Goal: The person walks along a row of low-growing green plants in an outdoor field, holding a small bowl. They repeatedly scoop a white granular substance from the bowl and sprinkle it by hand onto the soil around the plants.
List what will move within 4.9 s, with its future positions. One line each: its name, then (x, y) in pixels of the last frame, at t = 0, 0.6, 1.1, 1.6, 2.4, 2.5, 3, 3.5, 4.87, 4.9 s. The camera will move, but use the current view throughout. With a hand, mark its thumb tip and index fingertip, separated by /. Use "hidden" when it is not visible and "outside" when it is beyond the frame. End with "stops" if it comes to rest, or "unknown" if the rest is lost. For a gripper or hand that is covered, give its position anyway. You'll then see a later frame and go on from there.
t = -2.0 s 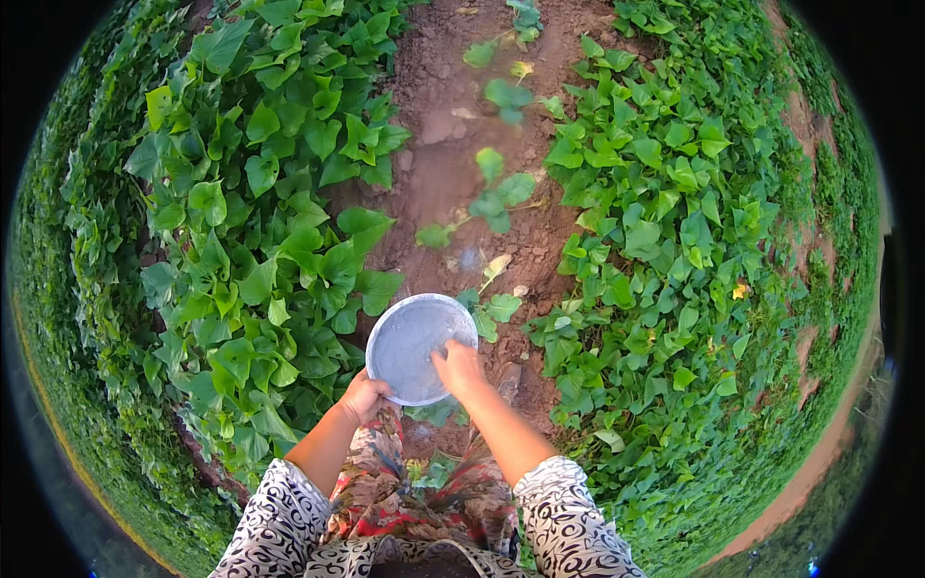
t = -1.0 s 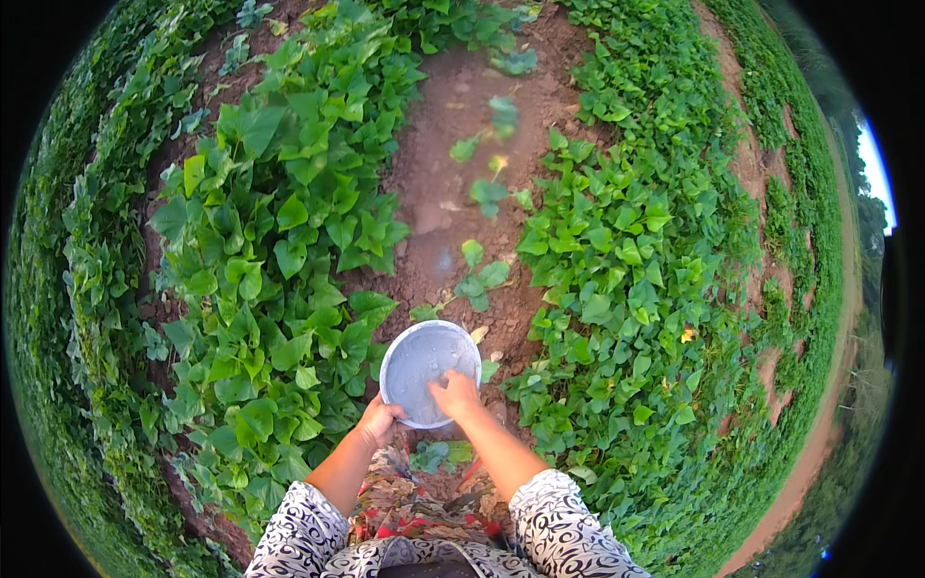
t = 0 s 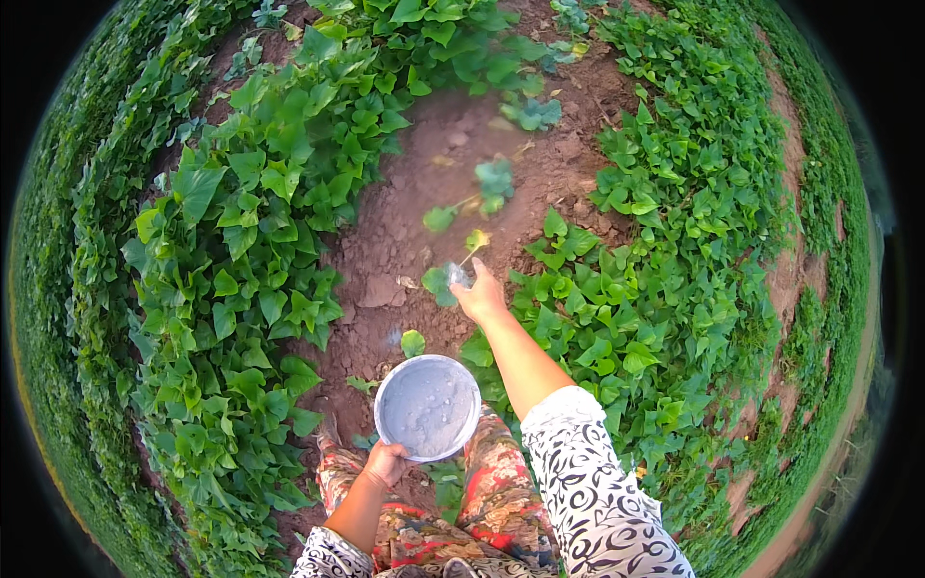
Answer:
small round metal bowl of white granules: (428, 407) (492, 348) (482, 237) (469, 174) (548, 110) (550, 116) (562, 114) (621, 69) outside outside
left hand: (406, 452)/(407, 424) (461, 403)/(467, 369) (439, 262)/(448, 244) (420, 187)/(432, 178) (528, 119)/(525, 120) (532, 123)/(527, 125) (554, 121)/(545, 123) (609, 71)/(606, 71) outside outside
right hand: (457, 284)/(470, 272) (472, 365)/(480, 349) (545, 210)/(544, 208) (485, 172)/(497, 185) (584, 71)/(580, 73) (587, 63)/(584, 64) (588, 82)/(589, 86) (618, 61)/(615, 65) outside outside

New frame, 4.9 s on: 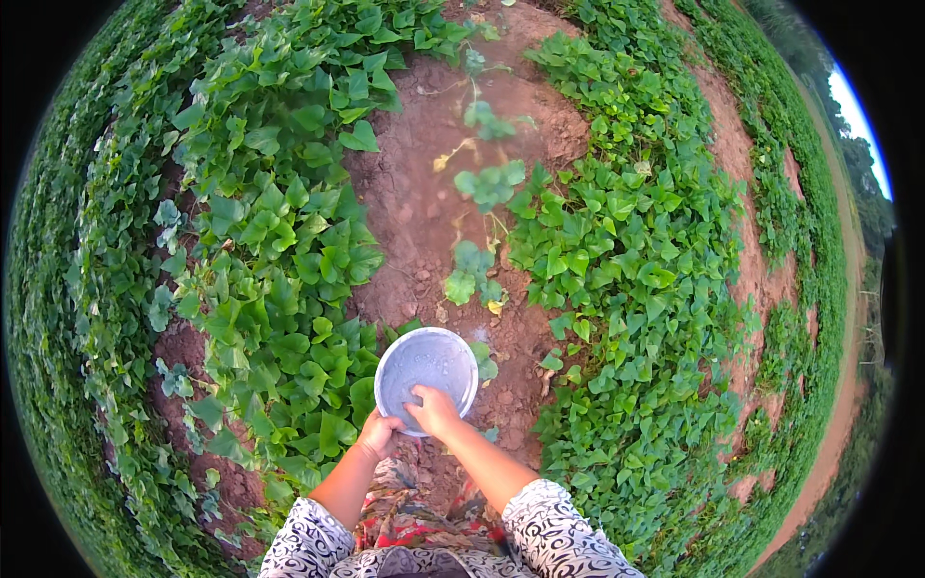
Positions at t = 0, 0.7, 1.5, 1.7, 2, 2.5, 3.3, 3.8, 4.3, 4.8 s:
small round metal bowl of white granules: (426, 380) (412, 289) (443, 214) (431, 185) (426, 153) (421, 129) (443, 72) (452, 55) (474, 37) (474, 26)
left hand: (404, 426)/(406, 399) (386, 326)/(391, 306) (414, 239)/(416, 225) (401, 206)/(407, 197) (393, 159)/(400, 158) (391, 126)/(397, 127) (413, 70)/(420, 75) (428, 48)/(431, 55) (448, 31)/(451, 36) (445, 18)/(451, 25)
right hand: (408, 405)/(417, 394) (469, 258)/(469, 253) (441, 217)/(453, 220) (415, 191)/(423, 192) (436, 149)/(437, 150) (438, 136)/(447, 141) (455, 73)/(455, 77) (477, 54)/(484, 60) (459, 16)/(469, 25) (457, 11)/(465, 16)

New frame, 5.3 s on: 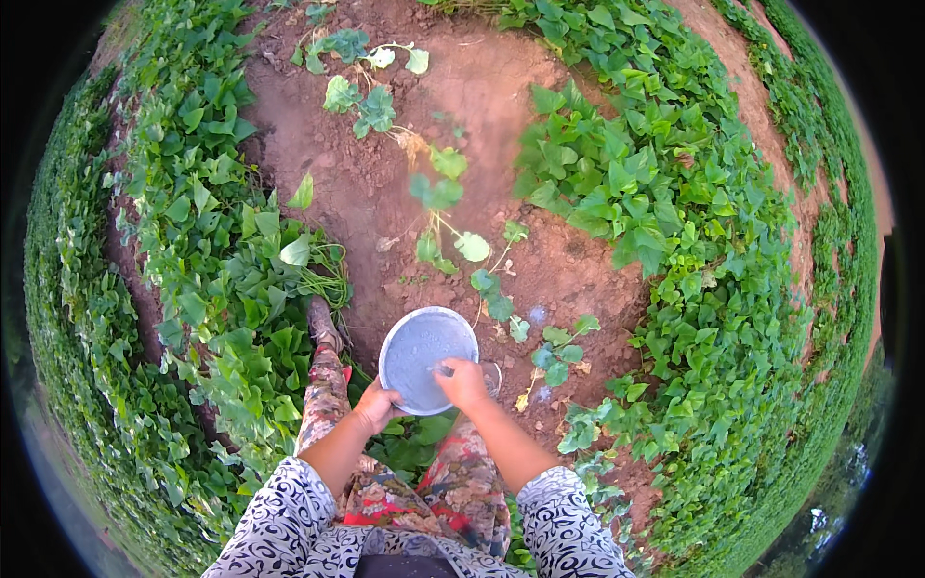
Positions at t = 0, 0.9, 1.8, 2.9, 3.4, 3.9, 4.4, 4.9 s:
small round metal bowl of white granules: (428, 360) (361, 299) (266, 229) (276, 106) (261, 63) (246, 51) (238, 48) (231, 30)
left hand: (402, 398)/(407, 373) (334, 341)/(339, 314) (237, 276)/(252, 251) (243, 132)/(255, 127) (229, 90)/(243, 85) (215, 66)/(228, 66) (207, 61)/(222, 63) (204, 45)/(215, 46)
right hand: (435, 372)/(442, 365) (347, 319)/(358, 313) (262, 237)/(277, 222) (316, 53)/(324, 54) (250, 75)/(263, 70) (254, 42)/(260, 44) (245, 45)/(256, 44) (235, 19)/(242, 20)

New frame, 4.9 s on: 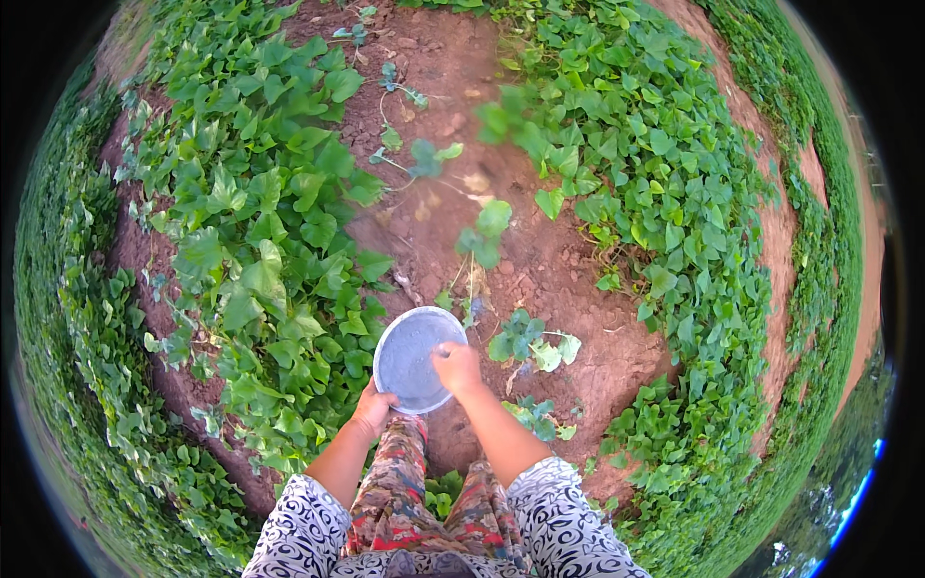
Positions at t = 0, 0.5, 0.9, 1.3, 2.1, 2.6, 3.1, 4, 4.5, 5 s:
small round metal bowl of white granules: (421, 360) (407, 341) (371, 273) (347, 204) (355, 104) (325, 86) (301, 49) (280, 12) (265, 6) (256, 12)
left hand: (397, 401)/(393, 371) (382, 390)/(382, 359) (356, 331)/(356, 301) (324, 241)/(325, 223) (330, 135)/(332, 126) (296, 103)/(302, 99) (269, 60)/(277, 64) (255, 22)/(261, 27) (246, 17)/(251, 20) (239, 17)/(243, 22)
right hand: (432, 353)/(438, 348) (395, 324)/(407, 307) (356, 300)/(358, 282) (363, 179)/(370, 173) (349, 125)/(364, 123) (340, 66)/(349, 69) (307, 54)/(320, 55) (290, 10)/(302, 9) (255, 13)/(263, 13) outside

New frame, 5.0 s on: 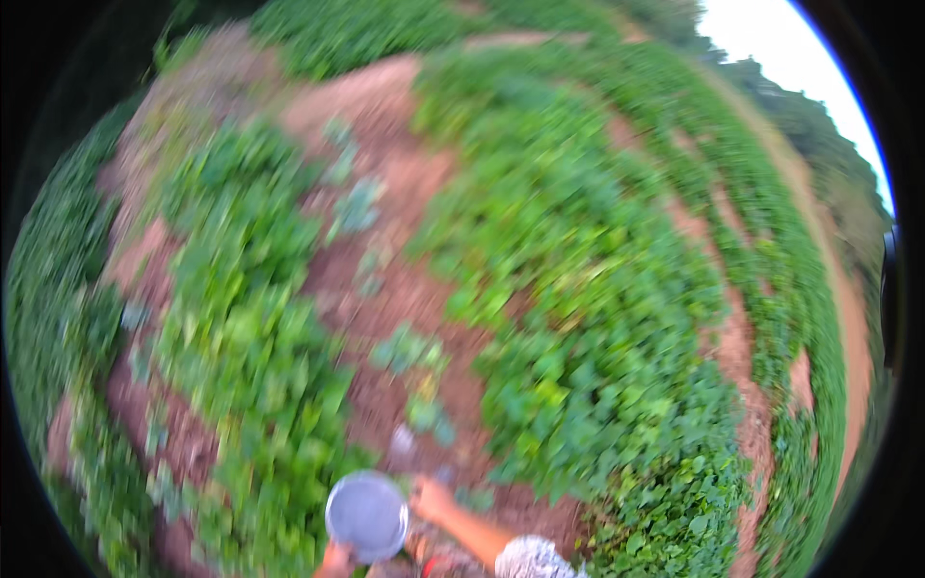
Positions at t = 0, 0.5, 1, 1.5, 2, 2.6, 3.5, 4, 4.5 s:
small round metal bowl of white granules: (367, 516) (430, 437) (453, 372) hidden hidden hidden (336, 308) (345, 386) (339, 396)
left hand: (354, 537)/(350, 522) (402, 440)/(410, 427) (394, 395)/(409, 395) (378, 334)/(394, 331) (362, 349)/(377, 346) (359, 358)/(375, 357) (351, 382)/(347, 347) (323, 442)/(322, 414) (310, 432)/(314, 413)
right hand: (410, 498)/(415, 484) (507, 494)/(503, 480) (494, 396)/(514, 374) (381, 302)/(391, 281) (367, 354)/(367, 343) (362, 323)/(356, 300) (381, 353)/(376, 340) (354, 431)/(361, 417) (366, 382)/(366, 380)

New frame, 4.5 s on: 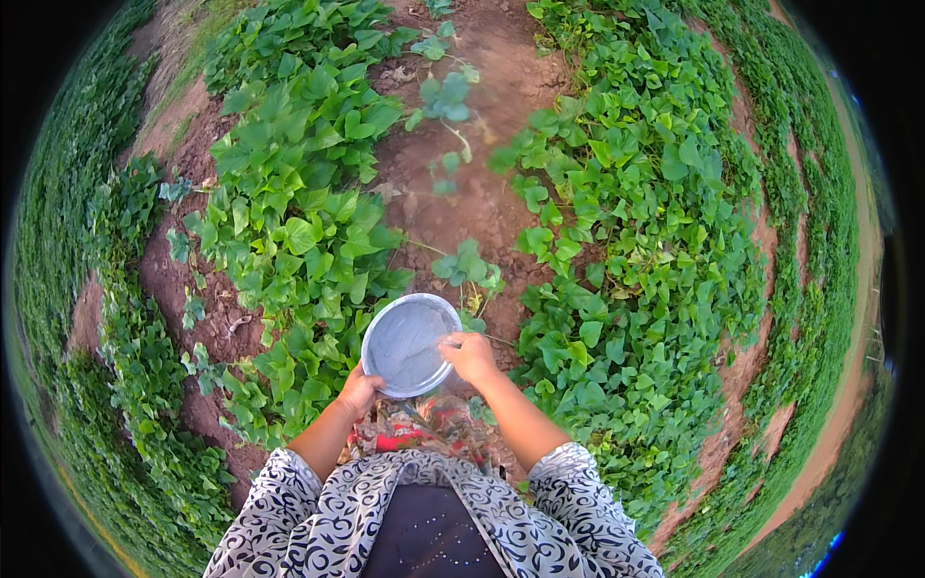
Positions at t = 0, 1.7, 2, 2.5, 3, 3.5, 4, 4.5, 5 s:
small round metal bowl of white granules: (412, 345) (391, 251) (419, 253) (507, 160) (575, 46) outside outside outside outside
left hand: (384, 382)/(385, 356) (367, 282)/(366, 259) (385, 285)/(388, 261) (477, 190)/(475, 171) (563, 60)/(550, 54) outside outside outside outside
right hand: (442, 346)/(441, 340) (484, 190)/(490, 186) (449, 242)/(452, 235) (527, 166)/(531, 162) (592, 49)/(594, 52) outside outside outside outside

